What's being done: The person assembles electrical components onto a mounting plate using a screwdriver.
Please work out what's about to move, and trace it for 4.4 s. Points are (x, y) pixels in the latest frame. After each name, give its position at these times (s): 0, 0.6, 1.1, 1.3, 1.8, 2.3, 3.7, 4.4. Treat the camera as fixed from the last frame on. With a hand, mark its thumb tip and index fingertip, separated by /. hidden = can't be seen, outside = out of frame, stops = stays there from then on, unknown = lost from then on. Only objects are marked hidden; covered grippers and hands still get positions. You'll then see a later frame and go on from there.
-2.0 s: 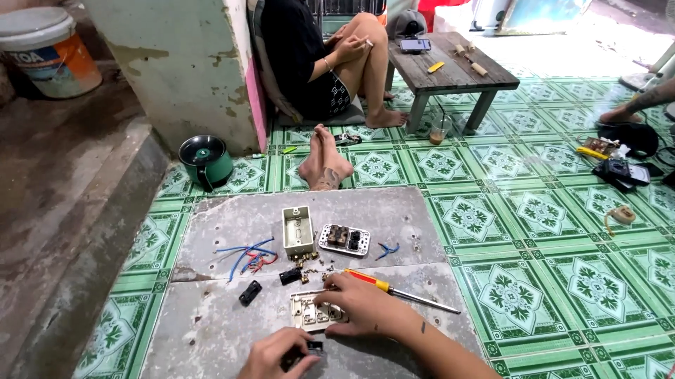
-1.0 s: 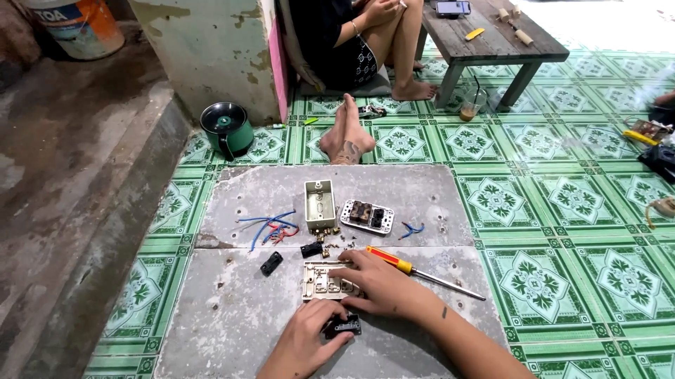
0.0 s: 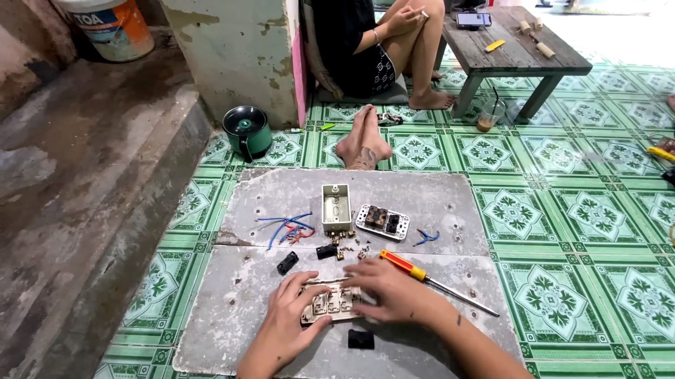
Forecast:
cream plastic mounting plate: (331, 301) (286, 298) stops
black socket module: (361, 339) (361, 339) (360, 341) (363, 340) (356, 318) (345, 306) (354, 315) (347, 318)
small brass terminal: hidden hidden hidden hidden hidden (367, 273) (356, 304) hidden
left hand: (330, 319)/(328, 292) (286, 320)/(275, 293) (363, 351)/(368, 334) (367, 348)/(371, 331) (363, 321)/(364, 303) (354, 310)/(354, 291) (359, 323)/(359, 307) (357, 322)/(359, 306)
right hand: (349, 309)/(340, 291) (373, 265)/(361, 252) (368, 262)/(371, 260) (360, 261)/(360, 249) (361, 274)/(362, 267) (368, 282)/(361, 268) (358, 311)/(359, 303) (355, 313)/(351, 310)

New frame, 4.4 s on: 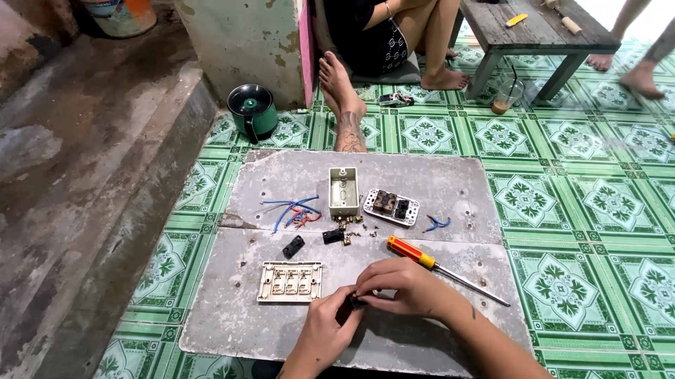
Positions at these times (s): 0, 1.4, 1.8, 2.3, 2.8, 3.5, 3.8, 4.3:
small brass terminal: (347, 241) (347, 241) (347, 241) hidden hidden (365, 266) (365, 271) (366, 274)
right hand: (360, 300)/(356, 296) (356, 303)/(352, 301) (361, 272)/(347, 265) (351, 253)/(344, 240) (359, 261)/(356, 255) (366, 269)/(360, 260) (364, 278)/(365, 269) (367, 284)/(365, 271)

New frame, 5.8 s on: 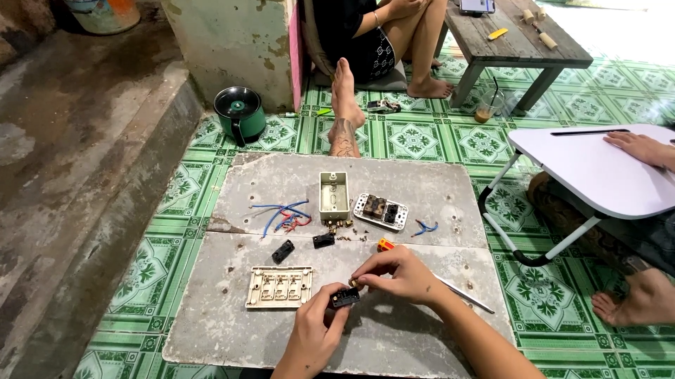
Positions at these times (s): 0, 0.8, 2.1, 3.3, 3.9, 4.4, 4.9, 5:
black socket module: (345, 297) (346, 296) (344, 298) (341, 294) (342, 295) (351, 291) (349, 280) (349, 280)
left hand: (346, 306)/(346, 289) (347, 306)/(349, 285) (347, 306)/(350, 289) (342, 302)/(342, 288) (338, 304)/(334, 281) (276, 304)/(263, 278) (285, 309)/(255, 258) (291, 310)/(262, 258)
right hand: (358, 280)/(353, 279) (358, 289)/(351, 286) (356, 294)/(355, 294) (355, 297)/(347, 293) (351, 308)/(349, 292) (358, 310)/(363, 288) (353, 301)/(341, 268) (351, 299)/(341, 268)

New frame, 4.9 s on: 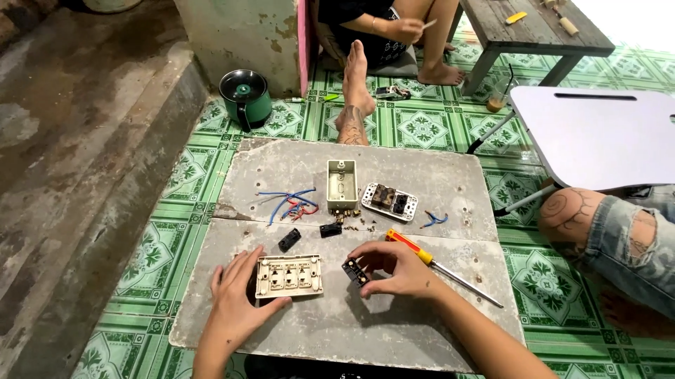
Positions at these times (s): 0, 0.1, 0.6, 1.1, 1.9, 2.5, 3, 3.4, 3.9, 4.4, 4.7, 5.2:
cream plastic mounting plate: (289, 276) (294, 276) (329, 282) (339, 286) (344, 292) (346, 294) (347, 293) (343, 292) (332, 296) (337, 295) (348, 295) (347, 296)
black socket module: (355, 273) (356, 272) (350, 278) (351, 282) (354, 290) (356, 293) (355, 293) (346, 291) (334, 292) (323, 293) (334, 293) (332, 294)
left hand: (290, 299)/(260, 247) (296, 301)/(267, 247) (342, 308)/(321, 252) (354, 306)/(334, 254) (356, 309)/(340, 259) (354, 309)/(345, 262) (357, 313)/(342, 261) (355, 315)/(337, 260) (328, 296)/(321, 274) (327, 295)/(318, 272) (337, 293)/(329, 270) (335, 297)/(326, 269)
right hand: (360, 294)/(348, 259) (358, 291)/(348, 259) (350, 296)/(340, 262) (347, 303)/(342, 267) (354, 305)/(342, 274) (356, 309)/(344, 275) (353, 313)/(343, 276) (344, 310)/(339, 274) (328, 323)/(319, 296) (367, 230)/(370, 226) (368, 227)/(375, 226) (352, 275)/(349, 274)

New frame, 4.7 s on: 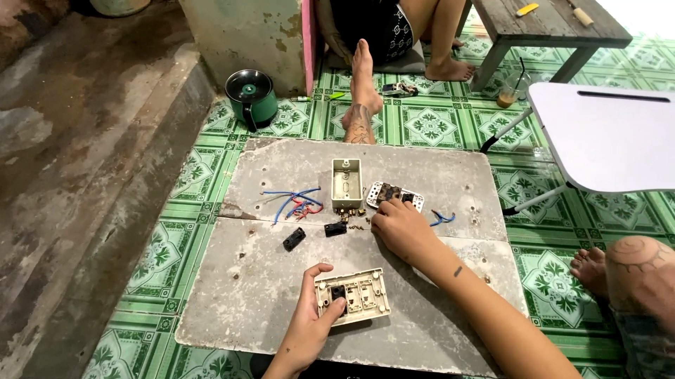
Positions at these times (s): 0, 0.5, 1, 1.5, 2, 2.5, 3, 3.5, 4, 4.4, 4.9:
small screw: hidden (355, 275) (342, 286) (339, 285) (340, 286) hidden hidden hidden hidden hidden hidden
right hand: (374, 227)/(381, 226) (356, 276)/(354, 275) (342, 289)/(340, 286) (341, 288)/(342, 285) (342, 286)/(341, 283) (341, 284)/(344, 280) (342, 284)/(344, 280) (344, 283)/(348, 278) (346, 284)/(345, 281) (347, 289)/(344, 285) (344, 291)/(344, 286)

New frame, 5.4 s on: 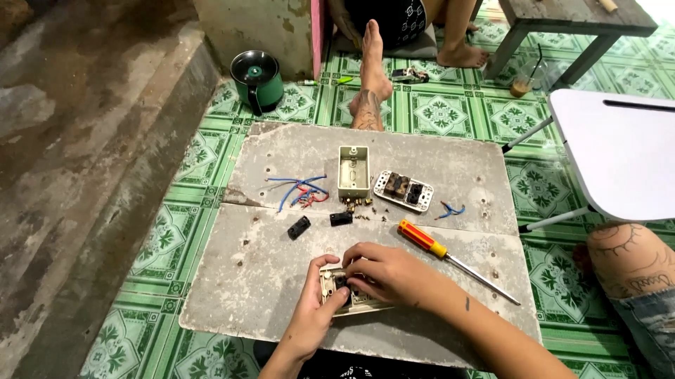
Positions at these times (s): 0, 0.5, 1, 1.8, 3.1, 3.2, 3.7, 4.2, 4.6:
red and yellow screwdriver: (447, 256) (447, 256) (447, 256) (447, 256) (446, 248) (448, 249) (471, 233) (552, 268) (515, 270)
small screw: hidden hidden (355, 269) (344, 278) hidden hidden hidden hidden hidden
left hand: (346, 285)/(341, 262) (347, 292)/(340, 262) (347, 292)/(340, 263) (346, 290)/(340, 261) (357, 283)/(355, 262) (353, 283)/(352, 263) (351, 277)/(352, 260) (356, 273)/(351, 248) (388, 300)/(384, 260)
right hand: (350, 281)/(349, 276) (351, 280)/(346, 275) (358, 271)/(354, 271) (349, 281)/(345, 276) (421, 252)/(432, 243) (421, 252)/(434, 246) (463, 234)/(453, 214) (598, 253)/(583, 233) (549, 267)/(562, 244)

